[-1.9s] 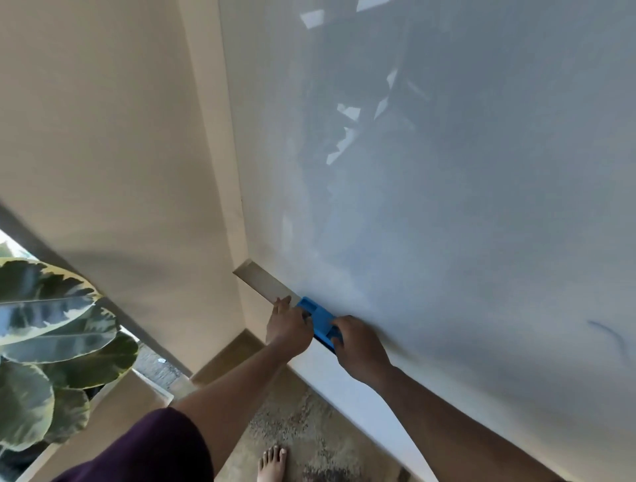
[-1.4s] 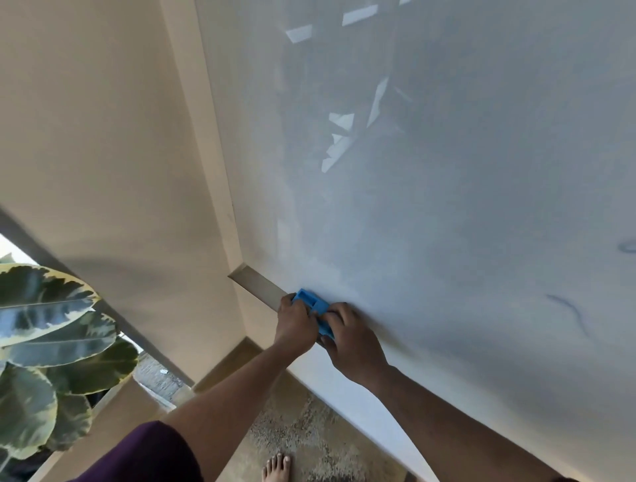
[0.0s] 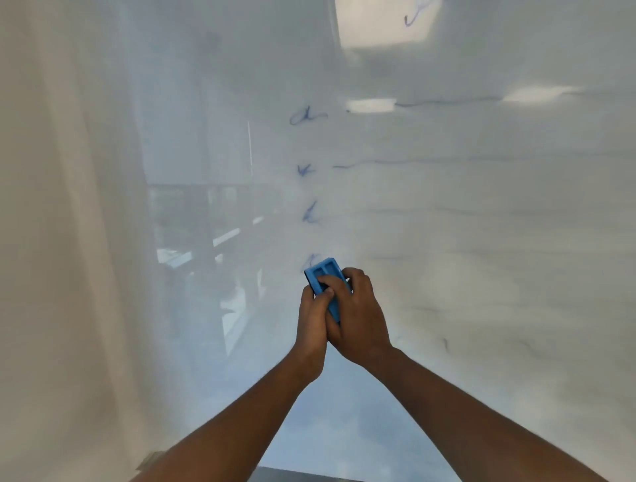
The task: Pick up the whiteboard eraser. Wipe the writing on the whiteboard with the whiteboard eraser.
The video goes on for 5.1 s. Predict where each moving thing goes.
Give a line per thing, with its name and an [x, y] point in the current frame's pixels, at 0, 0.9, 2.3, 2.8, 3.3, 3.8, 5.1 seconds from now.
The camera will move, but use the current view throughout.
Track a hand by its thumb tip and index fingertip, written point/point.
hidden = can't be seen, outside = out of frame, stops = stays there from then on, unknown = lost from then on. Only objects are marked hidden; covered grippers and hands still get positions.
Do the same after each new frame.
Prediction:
blue whiteboard eraser: [331, 289] [414, 187] [314, 116] [312, 100] [318, 141] [410, 78] [553, 69]
left hand: [328, 288]/[332, 280] [392, 188]/[382, 191] [261, 154]/[250, 118] [262, 154]/[249, 118] [260, 155]/[248, 120] [323, 131]/[313, 93] [391, 141]/[378, 100]
right hand: [320, 305]/[326, 276] [397, 193]/[423, 171] [311, 123]/[333, 92] [305, 113]/[328, 83] [324, 145]/[337, 110] [399, 97]/[426, 65] [518, 92]/[565, 63]

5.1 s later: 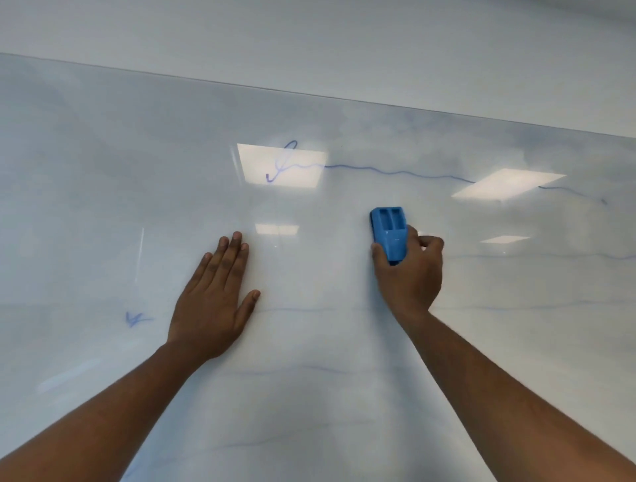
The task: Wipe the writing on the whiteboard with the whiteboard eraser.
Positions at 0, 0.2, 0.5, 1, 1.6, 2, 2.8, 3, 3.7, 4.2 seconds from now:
blue whiteboard eraser: [392, 236] [304, 296] [338, 177] [320, 153] [279, 165] [258, 198] [341, 183] [424, 166] [465, 179] [444, 191]
left hand: [251, 288]/[237, 244] [244, 279]/[225, 234] [225, 253]/[202, 211] [225, 255]/[203, 213] [225, 256]/[205, 214] [224, 256]/[205, 214] [305, 250]/[294, 213] [307, 251]/[295, 215] [365, 253]/[353, 218] [367, 255]/[357, 219]
right hand: [369, 251]/[400, 232] [317, 311]/[321, 265] [340, 192]/[357, 159] [306, 173]/[323, 150] [291, 178]/[304, 150] [274, 222]/[272, 182] [352, 198]/[359, 158] [402, 180]/[429, 152] [447, 191]/[474, 161] [432, 210]/[449, 175]

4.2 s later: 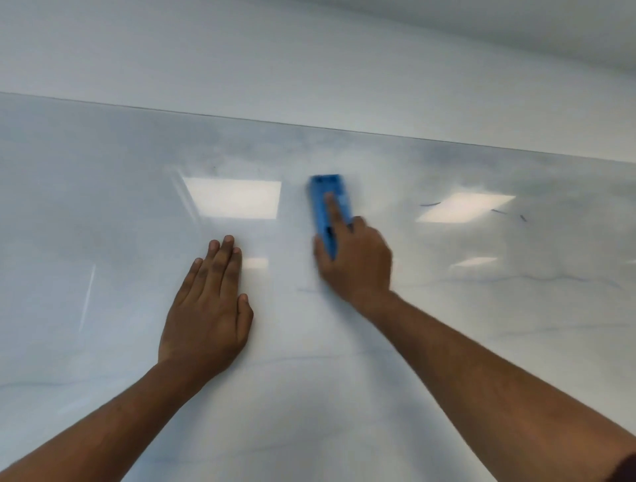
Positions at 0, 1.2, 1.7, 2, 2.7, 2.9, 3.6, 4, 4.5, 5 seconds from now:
blue whiteboard eraser: [331, 214] [456, 255] [513, 243] [466, 252] [420, 201] [397, 203] [497, 211] [550, 227] [583, 242] [577, 258]
left hand: [237, 295]/[228, 251] [295, 301]/[286, 256] [374, 289]/[356, 250] [388, 278]/[367, 241] [380, 285]/[354, 245] [380, 291]/[356, 248] [365, 299]/[345, 254] [440, 290]/[418, 248] [474, 302]/[451, 263] [467, 306]/[451, 264]
right hand: [321, 236]/[335, 195] [443, 273]/[472, 243] [499, 259]/[524, 229] [476, 259]/[486, 223] [411, 215]/[429, 177] [399, 220]/[403, 181] [470, 220]/[501, 197] [537, 235]/[564, 213] [569, 255]/[594, 232] [549, 273]/[574, 245]

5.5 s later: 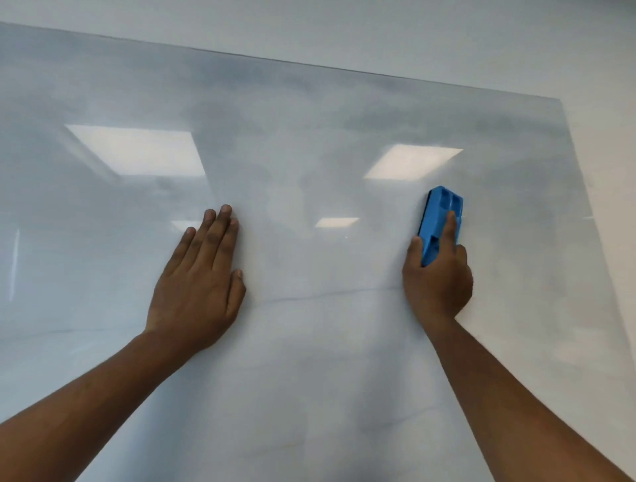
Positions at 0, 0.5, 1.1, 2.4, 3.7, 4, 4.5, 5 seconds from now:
blue whiteboard eraser: [439, 226] [482, 259] [391, 346] [472, 429] outside outside outside outside
left hand: [231, 269]/[224, 220] [294, 317]/[281, 267] [304, 360]/[291, 306] [320, 470]/[310, 408] outside outside outside outside/[278, 458]
right hand: [421, 239]/[458, 214] [450, 273]/[484, 246] [392, 380]/[400, 340] [454, 456]/[486, 419] outside outside outside outside

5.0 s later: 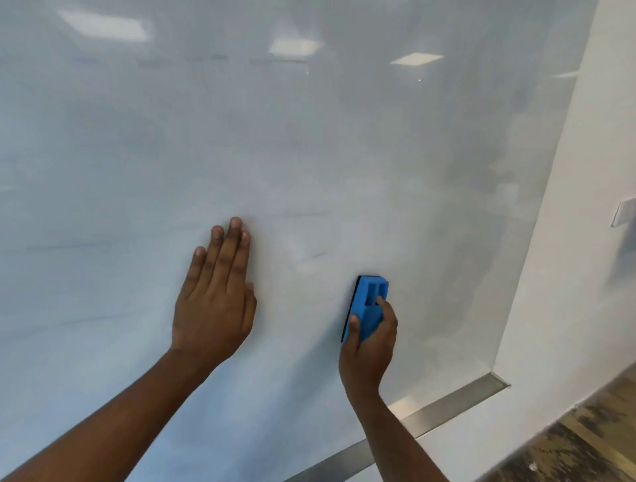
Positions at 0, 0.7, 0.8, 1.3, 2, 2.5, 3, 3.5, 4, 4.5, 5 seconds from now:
blue whiteboard eraser: [366, 308] [354, 265] [310, 280] [263, 320] [160, 326] [114, 340] [111, 334] [142, 264] [201, 241] [238, 157] [241, 149]
left hand: [241, 279]/[232, 229] [162, 284]/[140, 237] [160, 286]/[139, 241] [120, 302]/[97, 249] outside outside outside outside [96, 238]/[59, 167] [13, 220]/outside outside
right hand: [354, 313]/[379, 294] [333, 273]/[370, 261] [296, 289]/[335, 273] [238, 331]/[277, 309] [161, 336]/[190, 294] [154, 341]/[160, 294] [125, 349]/[132, 302] [159, 273]/[188, 225] [200, 256]/[222, 206] [251, 161]/[287, 117] [230, 165]/[268, 123]

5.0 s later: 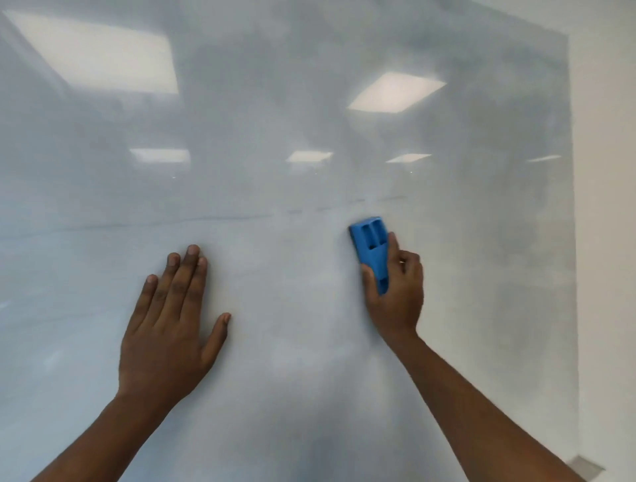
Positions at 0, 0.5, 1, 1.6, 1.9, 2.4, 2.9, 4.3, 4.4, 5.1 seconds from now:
blue whiteboard eraser: [374, 253] [300, 235] [314, 206] [325, 136] [215, 74] [106, 49] outside [106, 159] [162, 181] [22, 212]
left hand: [218, 310]/[189, 256] [171, 260]/[135, 196] [196, 246]/[174, 189] [163, 231]/[131, 167] [69, 209]/[27, 137] outside outside outside outside outside
right hand: [366, 265]/[393, 236] [315, 238]/[342, 202] [311, 217]/[338, 180] [318, 146]/[348, 110] [199, 114]/[229, 69] [102, 69]/[143, 21] [24, 26]/outside [129, 186]/[132, 137] [175, 204]/[177, 159] outside/[35, 194]

